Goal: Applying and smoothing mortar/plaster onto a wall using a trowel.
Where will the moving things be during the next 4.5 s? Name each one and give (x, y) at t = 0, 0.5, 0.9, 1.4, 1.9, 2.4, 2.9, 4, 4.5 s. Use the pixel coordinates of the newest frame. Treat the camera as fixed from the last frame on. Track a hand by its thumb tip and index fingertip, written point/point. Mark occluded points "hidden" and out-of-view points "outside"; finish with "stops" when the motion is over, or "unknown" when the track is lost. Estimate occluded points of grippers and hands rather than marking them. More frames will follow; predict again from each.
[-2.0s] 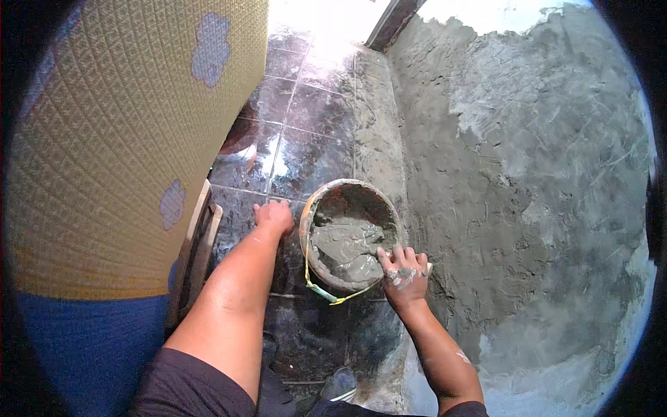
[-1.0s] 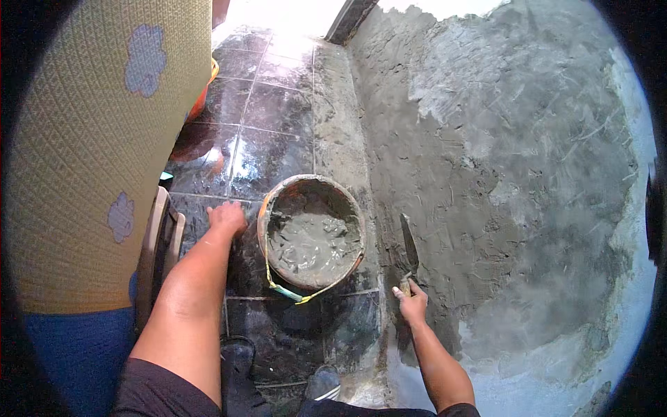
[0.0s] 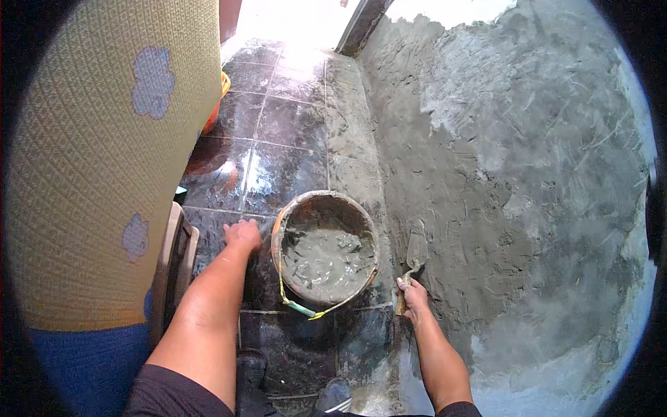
metal trowel with wooden handle: (415, 261) (402, 299) (402, 262) (444, 237) (398, 259) (423, 243) (491, 222) (519, 236) (421, 249)
right hand: (400, 279)/(400, 278) (386, 316)/(389, 321) (401, 283)/(398, 275) (444, 267)/(444, 253) (397, 287)/(402, 273) (420, 273)/(422, 257) (467, 271)/(476, 246) (493, 282)/(505, 255) (416, 267)/(414, 258)

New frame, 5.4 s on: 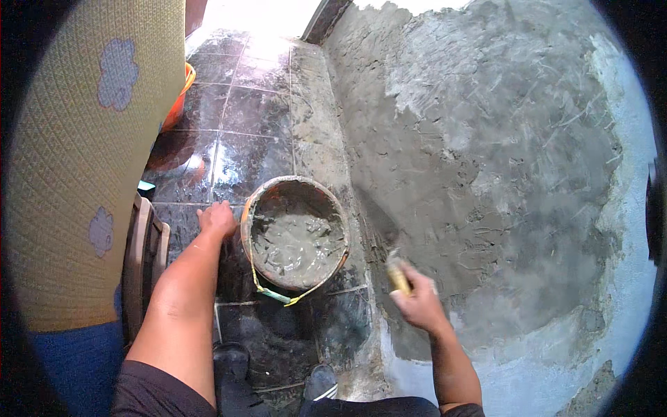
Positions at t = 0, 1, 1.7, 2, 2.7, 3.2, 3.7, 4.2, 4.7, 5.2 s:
metal trowel with wooden handle: (386, 238) (309, 252) (337, 255) (355, 259) (342, 269) (396, 275) (415, 289) (384, 287) (378, 261) (411, 255)
right hand: (399, 291)/(404, 259) (346, 267)/(331, 257) (366, 297)/(360, 271) (373, 299)/(372, 276) (356, 307)/(357, 284) (388, 309)/(401, 290) (407, 325)/(408, 311) (379, 323)/(387, 306) (370, 292)/(380, 278) (404, 296)/(410, 283)

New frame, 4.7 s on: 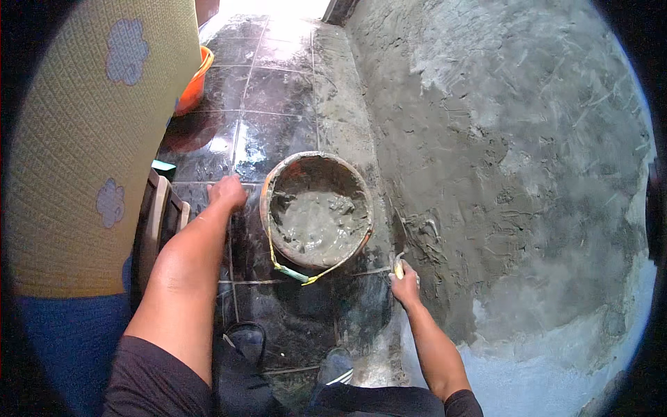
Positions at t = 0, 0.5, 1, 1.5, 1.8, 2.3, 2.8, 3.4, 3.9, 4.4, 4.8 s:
metal trowel with wooden handle: (400, 243) (434, 238) (442, 234) (458, 249) (468, 249) (445, 261) (437, 320) (424, 264) (481, 240) (410, 234) (443, 221)
left hand: (240, 192)/(235, 183) (242, 192)/(239, 183) (240, 192)/(236, 183) (247, 190)/(242, 183) (250, 189)/(243, 181) (245, 187)/(240, 178) (255, 185)/(245, 176) (242, 185)/(239, 176) (246, 190)/(244, 182) (254, 189)/(247, 182) (245, 193)/(241, 185)
right hand: (391, 276)/(402, 261) (425, 281)/(432, 268) (429, 280)/(438, 264) (449, 291)/(460, 274) (446, 299)/(458, 283) (430, 299)/(438, 282) (418, 358)/(428, 342) (419, 300)/(429, 282) (471, 286)/(481, 270) (406, 269)/(416, 252) (437, 261)/(446, 244)

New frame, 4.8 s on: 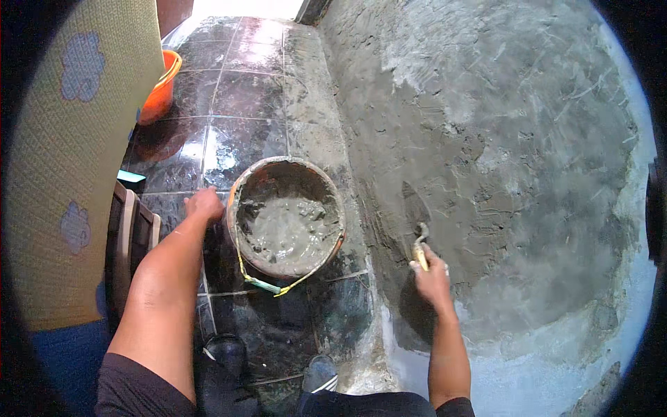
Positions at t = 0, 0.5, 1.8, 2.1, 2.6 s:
metal trowel with wooden handle: (419, 222) (524, 225) (372, 264) (380, 240) (388, 269)
left hand: (215, 202)/(211, 194) (227, 198)/(217, 189) (207, 206)/(206, 196) (189, 238)/(187, 229) (255, 335)/(248, 331)
right hand: (415, 263)/(423, 245) (494, 281)/(506, 259) (372, 301)/(380, 285) (374, 291)/(380, 272) (384, 310)/(393, 300)

